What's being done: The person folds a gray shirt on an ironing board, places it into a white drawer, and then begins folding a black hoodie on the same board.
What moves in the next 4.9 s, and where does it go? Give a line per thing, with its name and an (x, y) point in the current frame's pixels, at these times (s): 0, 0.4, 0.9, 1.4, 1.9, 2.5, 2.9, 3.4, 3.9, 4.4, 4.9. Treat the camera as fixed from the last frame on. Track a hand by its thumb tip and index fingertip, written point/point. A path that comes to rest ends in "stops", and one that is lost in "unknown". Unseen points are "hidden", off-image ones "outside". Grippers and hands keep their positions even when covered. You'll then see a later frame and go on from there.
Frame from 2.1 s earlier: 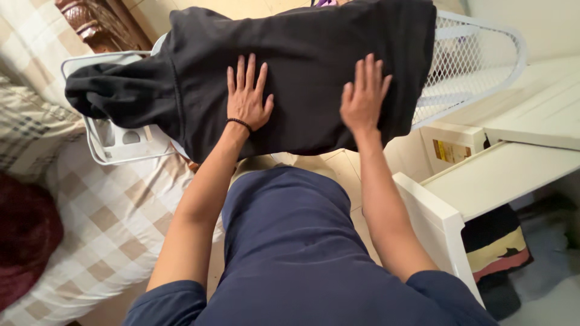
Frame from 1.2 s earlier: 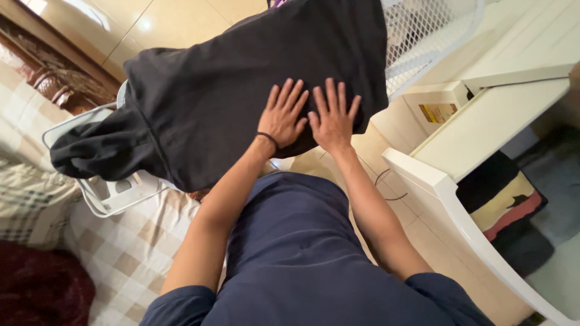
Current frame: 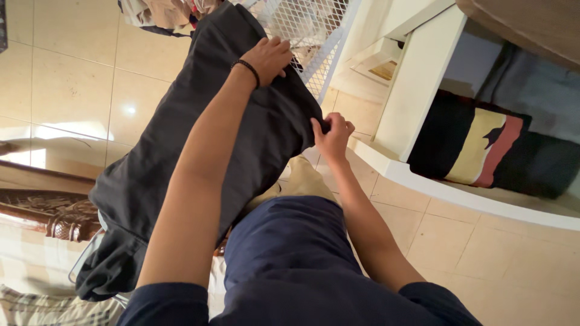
black hoodie: (217, 145) (226, 141) (228, 141) (228, 139) (228, 136) (193, 132) (198, 142) (202, 143) (202, 158) (207, 154) (203, 164)
left hand: (282, 77)/(286, 59) (279, 86)/(286, 69) (268, 77)/(284, 77) (261, 69)/(264, 52) (263, 18)/outside (257, 67)/(251, 35) (256, 132)/(237, 106) (227, 152)/(200, 138) (187, 170)/(158, 155) (264, 189)/(251, 178) (287, 156)/(285, 152)
right hand: (312, 121)/(326, 120) (315, 135)/(325, 133) (326, 113)/(326, 112) (325, 104)/(334, 107) (344, 102)/(349, 99) (271, 109)/(279, 80) (273, 102)/(277, 74) (258, 120)/(256, 94) (276, 103)/(273, 76) (305, 122)/(321, 101) (297, 138)/(296, 125)

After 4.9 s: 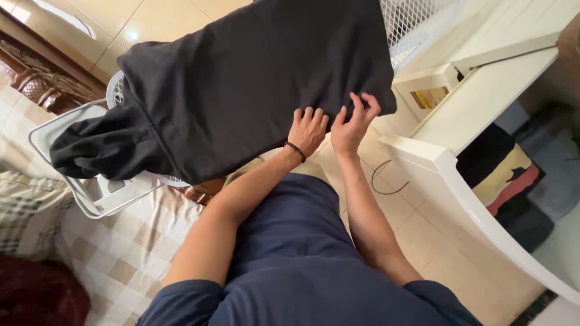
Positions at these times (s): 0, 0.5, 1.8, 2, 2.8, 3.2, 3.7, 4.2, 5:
black hoodie: (245, 95) (228, 99) (220, 90) (219, 92) (224, 92) (228, 89) (248, 90) (249, 96) (256, 92)
left hand: (320, 127)/(320, 123) (282, 96)/(266, 90) (264, 85)/(263, 67) (275, 98)/(286, 79) (308, 133)/(286, 130) (281, 131)/(280, 116) (286, 143)/(292, 134) (298, 161)/(301, 155) (251, 99)/(225, 74)
right hand: (345, 108)/(353, 95) (314, 66)/(298, 35) (295, 91)/(294, 78) (295, 76)/(285, 52) (339, 60)/(348, 51) (355, 54)/(348, 47) (387, 69)/(382, 66) (372, 113)/(393, 90) (344, 71)/(366, 47)

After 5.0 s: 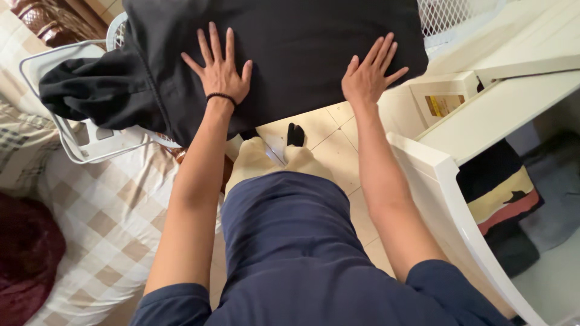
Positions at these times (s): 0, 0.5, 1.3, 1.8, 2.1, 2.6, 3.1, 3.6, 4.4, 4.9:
left hand: (251, 66)/(228, 31) (242, 70)/(222, 35) (226, 60)/(210, 24) (147, 19)/(135, 14) (155, 17)/(140, 24) (196, 49)/(205, 23) (194, 70)/(197, 50) (162, 31)/(143, 33) (203, 59)/(185, 43) (127, 2)/outside
right hand: (356, 58)/(383, 37) (331, 50)/(343, 18) (279, 49)/(284, 16) (236, 54)/(231, 13) (205, 74)/(191, 44) (223, 66)/(209, 54) (199, 14)/(183, 13) (233, 52)/(217, 44) (205, 17)/(186, 6) (179, 45)/(160, 9)

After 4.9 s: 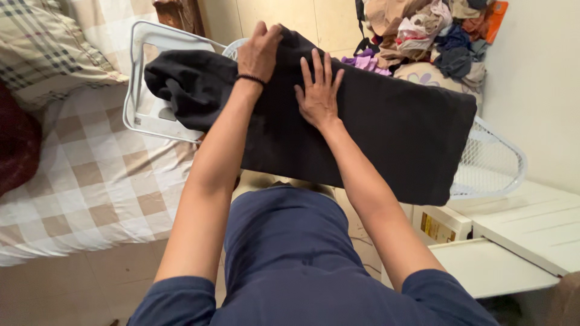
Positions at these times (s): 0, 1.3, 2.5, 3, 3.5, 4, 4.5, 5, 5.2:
black hoodie: (322, 122) (319, 118) (320, 104) stops
left hand: (280, 35)/(278, 27) (305, 113)/(311, 84) (327, 102)/(330, 65) (380, 135)/(406, 121) (415, 145)/(444, 145) (424, 145)/(452, 134) (334, 99)/(339, 67) (313, 102)/(320, 72) (289, 78)/(287, 47)
right hand: (295, 88)/(303, 58) (319, 109)/(332, 83) (430, 120)/(457, 108) (370, 153)/(398, 148) (401, 158)/(428, 162) (401, 161)/(424, 156) (403, 157)/(429, 154) (359, 119)/(379, 96) (397, 114)/(423, 99)

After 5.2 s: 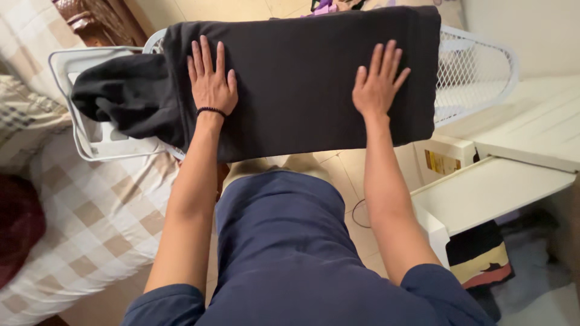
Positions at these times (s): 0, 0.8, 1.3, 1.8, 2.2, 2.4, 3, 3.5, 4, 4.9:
black hoodie: (281, 89) (281, 89) (281, 89) (281, 89) (281, 89) (298, 68) (325, 69) (317, 82) (313, 79) (297, 83)
left hand: (239, 73)/(224, 43) (230, 90)/(219, 61) (229, 91)/(215, 62) (242, 100)/(239, 69) (247, 100)/(240, 71) (251, 131)/(245, 131) (260, 147)/(256, 140) (278, 177)/(270, 168) (269, 210)/(268, 209) (267, 153)/(269, 146)
right hand: (360, 69)/(380, 44) (292, 66)/(299, 37) (291, 83)/(296, 54) (284, 95)/(291, 70) (332, 101)/(355, 81) (293, 114)/(301, 88) (271, 137)/(247, 126) (255, 150)/(246, 154) (245, 143)/(226, 145) (286, 160)/(275, 157)

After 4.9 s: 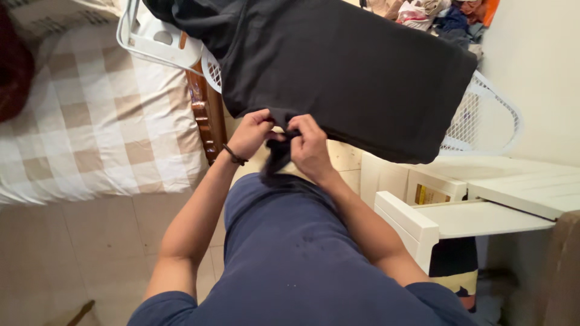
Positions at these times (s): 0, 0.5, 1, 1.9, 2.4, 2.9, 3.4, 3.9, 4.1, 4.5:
black hoodie: (326, 72) (340, 53) (336, 43) (332, 30) (342, 29) (340, 33) (316, 17) (298, 26) (298, 11) (315, 13)
left hand: (278, 123)/(282, 117) (263, 98)/(260, 92) (293, 54)/(286, 52) (277, 66)/(281, 40) (298, 99)/(294, 65) (259, 83)/(256, 75) (251, 95)/(246, 94) (245, 87)/(238, 86) (249, 87)/(237, 65) (285, 85)/(271, 50)
right hand: (299, 134)/(291, 126) (395, 68)/(387, 55) (392, 69)/(406, 54) (344, 76)/(361, 51) (376, 75)/(392, 49) (341, 63)/(339, 53) (308, 13)/(308, 9) (283, 15)/outside (279, 22)/outside (289, 57)/(284, 27)

